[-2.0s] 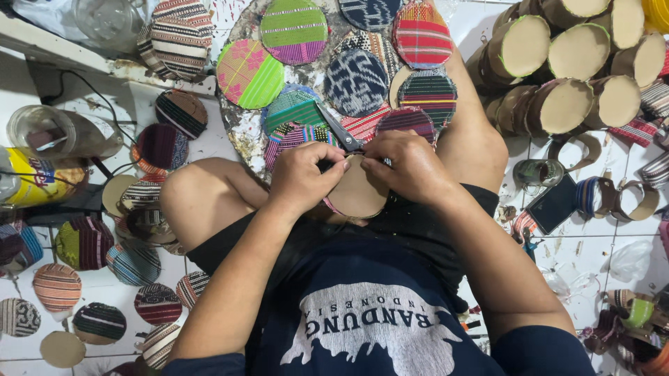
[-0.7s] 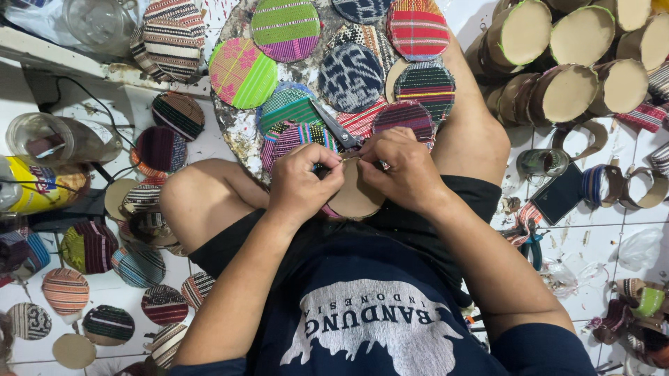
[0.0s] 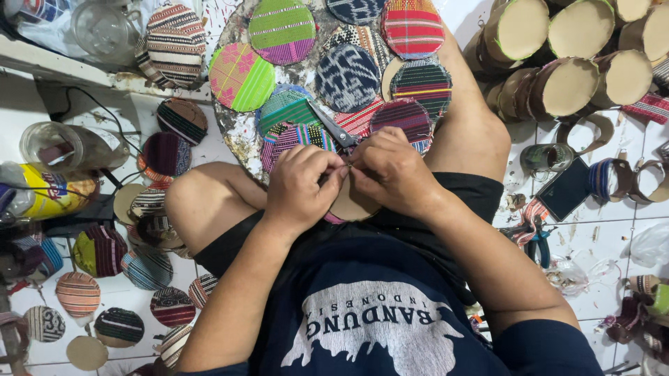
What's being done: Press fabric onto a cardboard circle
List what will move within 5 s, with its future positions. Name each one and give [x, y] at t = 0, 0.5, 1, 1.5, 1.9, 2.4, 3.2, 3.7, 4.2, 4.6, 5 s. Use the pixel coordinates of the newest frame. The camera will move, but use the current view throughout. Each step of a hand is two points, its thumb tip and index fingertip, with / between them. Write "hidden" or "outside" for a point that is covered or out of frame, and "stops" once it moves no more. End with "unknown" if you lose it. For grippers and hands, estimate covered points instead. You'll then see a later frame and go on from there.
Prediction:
fabric-edged cardboard circle: [351, 191] [331, 168] [304, 154] [322, 164] [314, 171] [315, 169] [306, 164] stops
left hand: [341, 170]/[342, 164] [296, 150]/[299, 151] [267, 146]/[269, 149] [291, 167]/[288, 166] [287, 174]/[282, 173] [287, 167]/[283, 169] [282, 156]/[276, 152] [285, 150]/[280, 144] [287, 144]/[282, 141] [284, 150]/[280, 147] [282, 150]/[279, 146]
right hand: [348, 169]/[359, 169] [360, 149]/[358, 128] [371, 178]/[383, 160] [344, 170]/[343, 142] [333, 171]/[328, 166] [325, 176]/[325, 166] [309, 146]/[318, 149] [303, 140]/[309, 137] [301, 139]/[307, 136] [308, 143]/[310, 139] [305, 144]/[307, 140]

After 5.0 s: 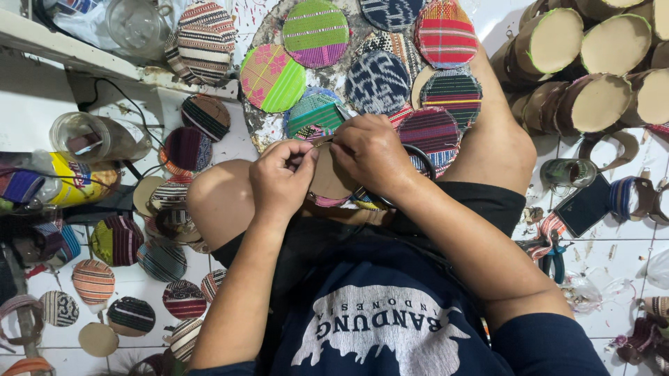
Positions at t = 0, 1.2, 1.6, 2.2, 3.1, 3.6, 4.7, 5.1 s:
right hand: [334, 149]/[337, 145] [333, 157]/[338, 152] [332, 160]/[335, 155] [328, 150]/[337, 151] [323, 160]/[333, 156] [334, 153]/[333, 142] [327, 149]/[332, 143] [321, 150]/[323, 145]

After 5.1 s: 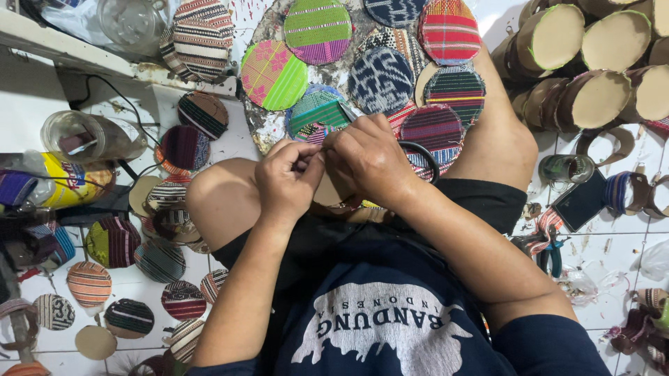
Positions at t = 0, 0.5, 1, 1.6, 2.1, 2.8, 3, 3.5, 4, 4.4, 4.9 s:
fabric-edged cardboard circle: [332, 175] [332, 178] [331, 181] [337, 185] [350, 183] [353, 179] [353, 179] [355, 179] [351, 179] [361, 186] [369, 195]
left hand: [320, 154]/[319, 149] [307, 158]/[304, 154] [304, 169]/[300, 165] [317, 171]/[310, 168] [328, 164]/[322, 162] [343, 162]/[338, 153] [345, 159]/[340, 149] [340, 159]/[340, 151] [337, 173]/[328, 156] [350, 172]/[345, 148] [361, 174]/[359, 156]
right hand: [327, 150]/[329, 144] [362, 162]/[363, 151] [350, 179]/[355, 160] [351, 176]/[355, 159] [366, 164]/[371, 160] [367, 158]/[373, 157] [368, 158]/[373, 157] [369, 159]/[373, 155] [372, 158]/[371, 155] [384, 162]/[383, 148] [423, 182]/[408, 204]

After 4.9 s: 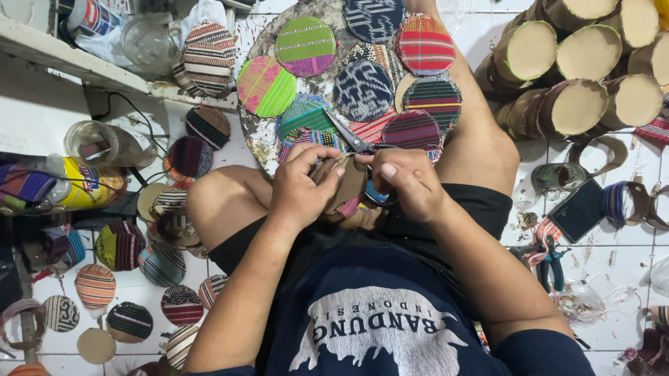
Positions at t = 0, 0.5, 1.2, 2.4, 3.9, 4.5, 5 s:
left hand: [340, 171]/[337, 153] [347, 175]/[346, 160] [338, 174]/[340, 151] [343, 179]/[343, 181] [338, 174]/[334, 176] [334, 170]/[324, 161] [326, 167]/[322, 158]
right hand: [384, 167]/[377, 192] [369, 188]/[375, 199] [349, 169]/[346, 160] [358, 178]/[351, 165] [354, 172]/[355, 156] [345, 173]/[340, 168] [345, 169]/[342, 165]

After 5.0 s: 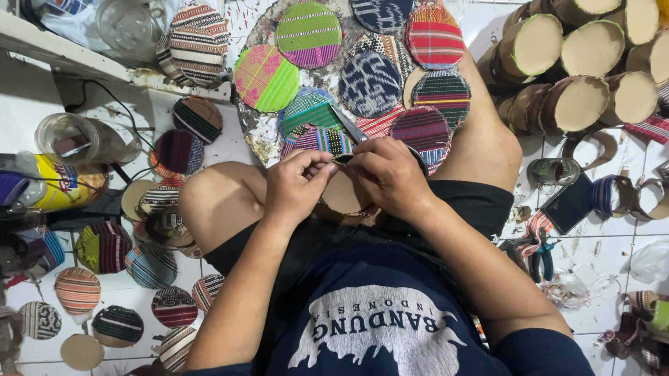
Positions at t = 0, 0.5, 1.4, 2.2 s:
left hand: [334, 167]/[330, 157] [337, 167]/[334, 157] [346, 169]/[343, 170] [346, 169]/[340, 172]
right hand: [355, 169]/[352, 165] [354, 164]/[354, 161] [359, 172]/[360, 157] [369, 174]/[371, 168]

